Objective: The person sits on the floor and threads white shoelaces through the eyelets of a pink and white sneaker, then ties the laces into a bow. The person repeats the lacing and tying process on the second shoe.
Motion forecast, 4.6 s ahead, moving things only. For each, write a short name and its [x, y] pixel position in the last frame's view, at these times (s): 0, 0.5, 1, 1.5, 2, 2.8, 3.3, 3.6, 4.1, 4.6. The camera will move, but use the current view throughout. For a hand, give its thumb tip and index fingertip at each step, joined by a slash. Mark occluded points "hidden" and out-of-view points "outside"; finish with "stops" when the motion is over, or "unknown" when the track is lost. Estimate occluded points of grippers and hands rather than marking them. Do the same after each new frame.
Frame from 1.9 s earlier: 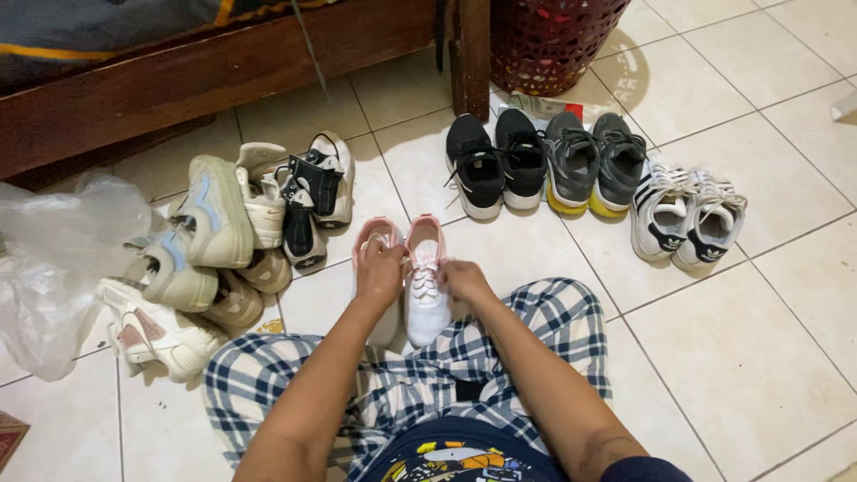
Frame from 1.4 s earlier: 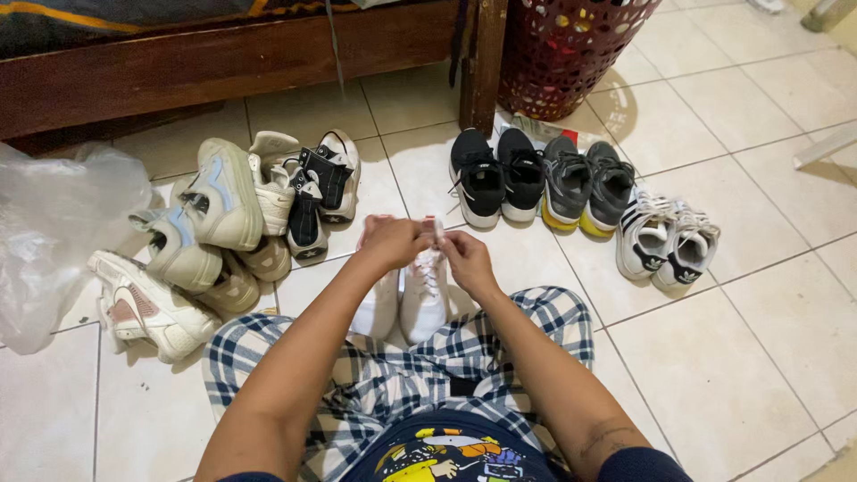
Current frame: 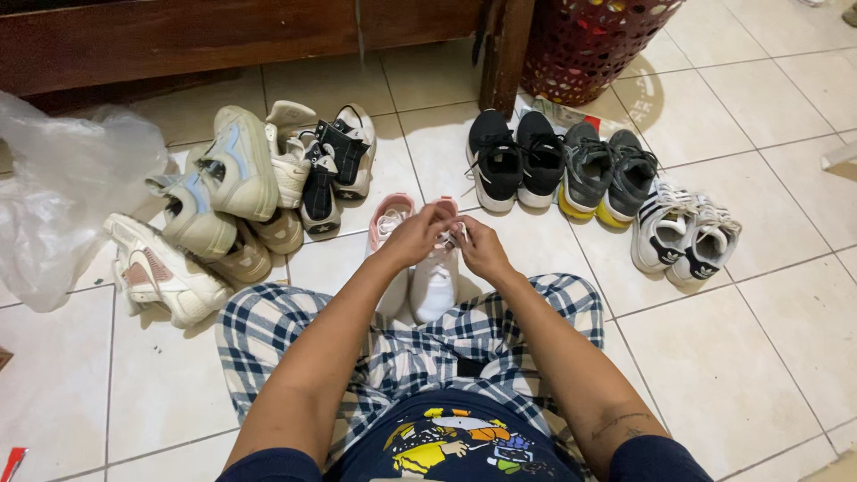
left hand: [447, 224]/[444, 219] [440, 231]/[436, 227] [433, 227]/[426, 224] [402, 241]/[396, 225] [418, 233]/[417, 234] [437, 230]/[436, 228] [435, 237]/[435, 224] [438, 238]/[432, 224] [434, 231]/[430, 219] [433, 238]/[435, 232]
right hand: [454, 226]/[450, 225] [450, 221]/[452, 227] [440, 246]/[447, 240] [477, 241]/[472, 258] [457, 242]/[456, 239] [455, 233]/[454, 223] [446, 222]/[449, 221] [443, 227]/[446, 225] [444, 235]/[443, 230] [446, 233]/[440, 239]

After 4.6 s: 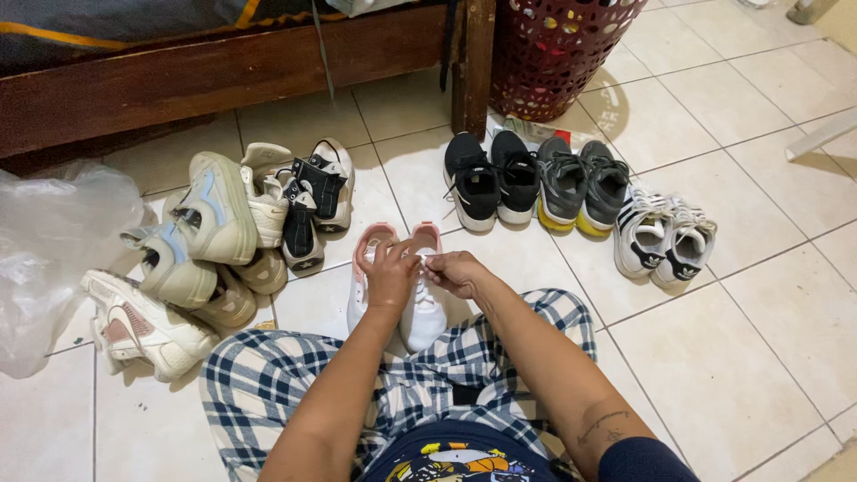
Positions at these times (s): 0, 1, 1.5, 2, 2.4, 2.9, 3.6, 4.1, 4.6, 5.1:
pink and white sneaker: [424, 289] [422, 295] [420, 290] [422, 287] [424, 282] [446, 265] [397, 175] [375, 176] stops
pink and white sneaker: [368, 281] [368, 281] [368, 281] [368, 281] [368, 281] [368, 281] [377, 276] [370, 261] [388, 264] [394, 284]
white shoelace: [423, 277] [426, 271] [421, 279] [421, 279] [423, 280] [445, 260] [398, 163] [371, 162] [371, 154] [371, 154]
white shoelace: [374, 249] [374, 249] [374, 249] [374, 249] [374, 249] [374, 249] [379, 254] [375, 248] [412, 253] [419, 293]
left hand: [416, 266]/[417, 260] [416, 263]/[418, 253] [383, 238]/[382, 220] [418, 326]/[413, 304] [437, 332]/[407, 285] [430, 314]/[408, 277] [393, 299]/[353, 268] [386, 281]/[364, 249] [396, 279]/[397, 272] [389, 295]/[385, 282]
right hand: [428, 259]/[424, 265] [433, 259]/[433, 258] [457, 252]/[437, 239] [429, 261]/[420, 265] [436, 262]/[429, 261] [459, 238]/[459, 235] [409, 169]/[404, 164] [374, 157]/[376, 152] [476, 240]/[471, 235] [430, 298]/[427, 279]

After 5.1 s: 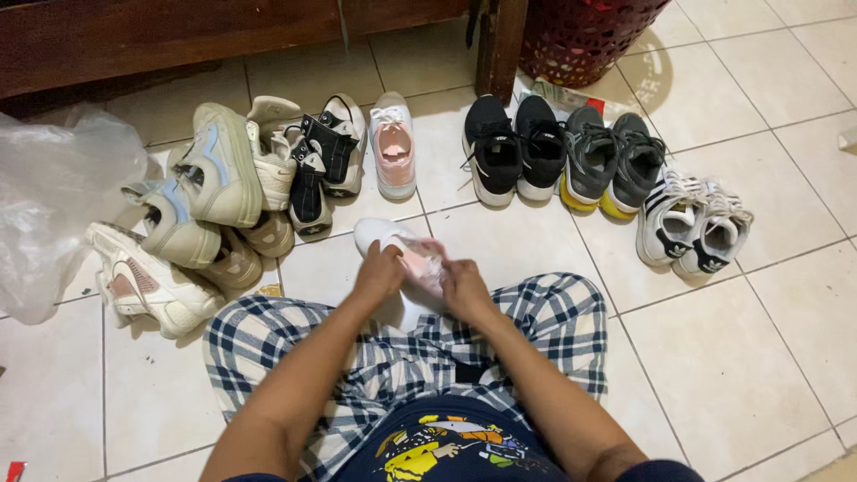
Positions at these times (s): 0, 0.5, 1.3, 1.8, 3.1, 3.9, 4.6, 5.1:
pink and white sneaker: [406, 258] [394, 263] [425, 259] stops
white shoelace: [430, 268] [418, 272] [462, 258] [433, 274] [394, 277] [489, 265] [499, 259] [445, 232]
left hand: [400, 267]/[397, 253] [392, 272]/[377, 261] [423, 308]/[404, 305] [430, 271]/[427, 273] [378, 254]/[394, 261] [339, 287]/[355, 260] [487, 262]/[478, 275] [284, 249]/[279, 257]
right hand: [441, 275]/[439, 256] [421, 265]/[408, 250] [474, 254]/[465, 254] [457, 263]/[447, 263] [418, 282]/[419, 259] [646, 244]/[633, 269] [551, 263]/[540, 275] [623, 220]/[614, 225]

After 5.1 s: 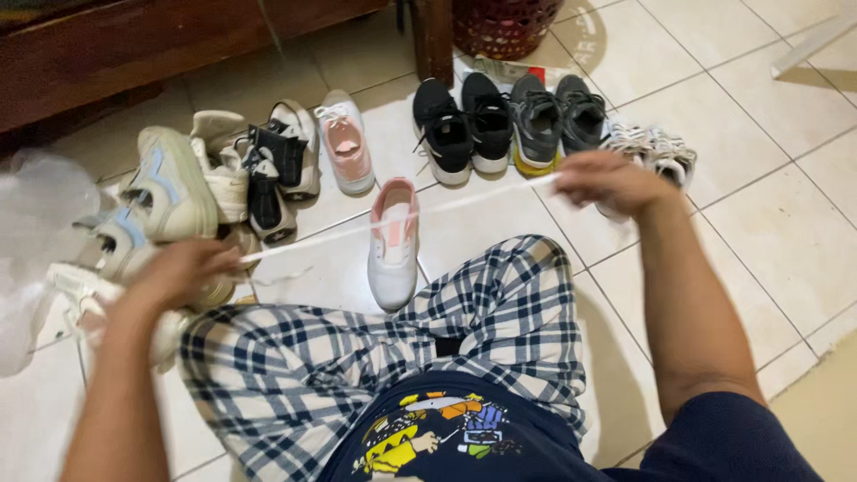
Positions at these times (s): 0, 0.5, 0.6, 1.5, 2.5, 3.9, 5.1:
pink and white sneaker: [394, 244] [394, 244] [394, 244] [394, 244] [394, 244] [379, 246] [376, 253]
white shoelace: [402, 218] [408, 244] [398, 230] [377, 232] [422, 254] [468, 256] [477, 254]
left hand: [239, 257]/[238, 266] [365, 251]/[369, 260] [304, 241]/[312, 252] [96, 248]/[98, 266] [423, 241]/[413, 251] [392, 262]/[391, 256] [351, 267]/[351, 264]
right hand: [562, 177]/[556, 184] [460, 235]/[457, 249] [499, 212]/[505, 226] [649, 202]/[661, 215] [437, 236]/[427, 231] [408, 255]/[411, 254] [402, 254]/[403, 246]

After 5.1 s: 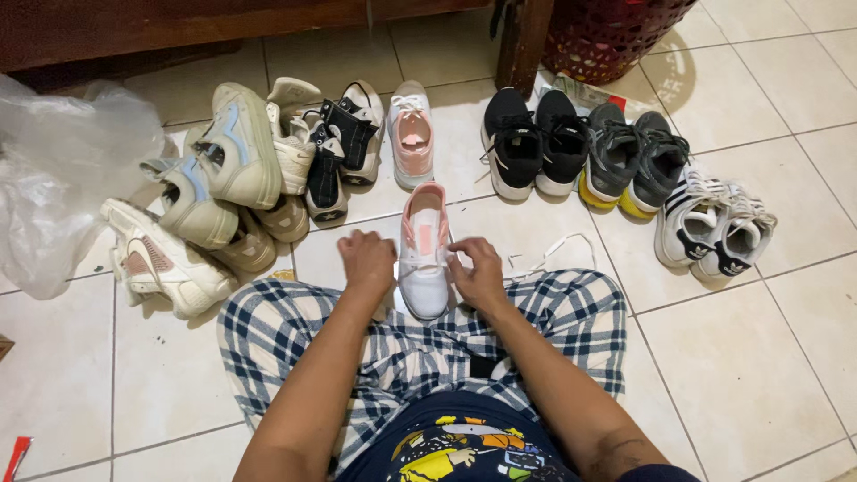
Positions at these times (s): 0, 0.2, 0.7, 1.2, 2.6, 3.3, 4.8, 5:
pink and white sneaker: [424, 250] [424, 252] [425, 250] [426, 249] [420, 253] [420, 252] [430, 275] [430, 275]
white shoelace: [525, 272] [526, 273] [520, 273] [522, 273] [495, 270] [410, 269] [439, 309] [442, 316]
left hand: [393, 259]/[393, 256] [411, 257]/[411, 255] [415, 253]/[403, 252] [410, 256]/[405, 258] [403, 271]/[396, 269] [309, 260]/[309, 257] [405, 171]/[392, 187] [417, 132]/[389, 138]
right hand: [450, 256]/[453, 248] [424, 265]/[422, 259] [429, 261]/[435, 259] [423, 264]/[425, 261] [428, 279]/[443, 262] [435, 277]/[444, 265] [533, 173]/[521, 194] [581, 88]/[552, 109]

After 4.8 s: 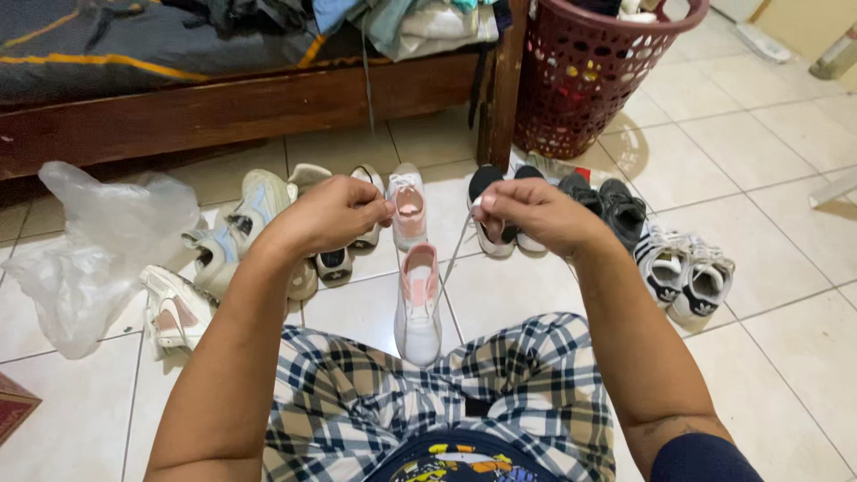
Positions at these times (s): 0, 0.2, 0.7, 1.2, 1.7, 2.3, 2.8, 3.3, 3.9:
pink and white sneaker: [418, 304] [418, 304] [418, 304] [418, 304] [417, 285] [416, 285] [419, 298] stops
left hand: [391, 204]/[383, 220] [397, 174]/[379, 182] [335, 165]/[313, 155] [398, 305]/[400, 302] [404, 313]/[401, 310] [391, 311]/[389, 309] [384, 290]/[376, 297] [387, 202]/[375, 213] [414, 154]/[389, 146]
right hand: [486, 200]/[480, 219] [505, 137]/[490, 153] [556, 140]/[556, 133] [443, 297]/[443, 296] [425, 316]/[442, 309] [426, 315]/[442, 306] [452, 294]/[453, 302] [485, 214]/[480, 231] [495, 138]/[488, 129]

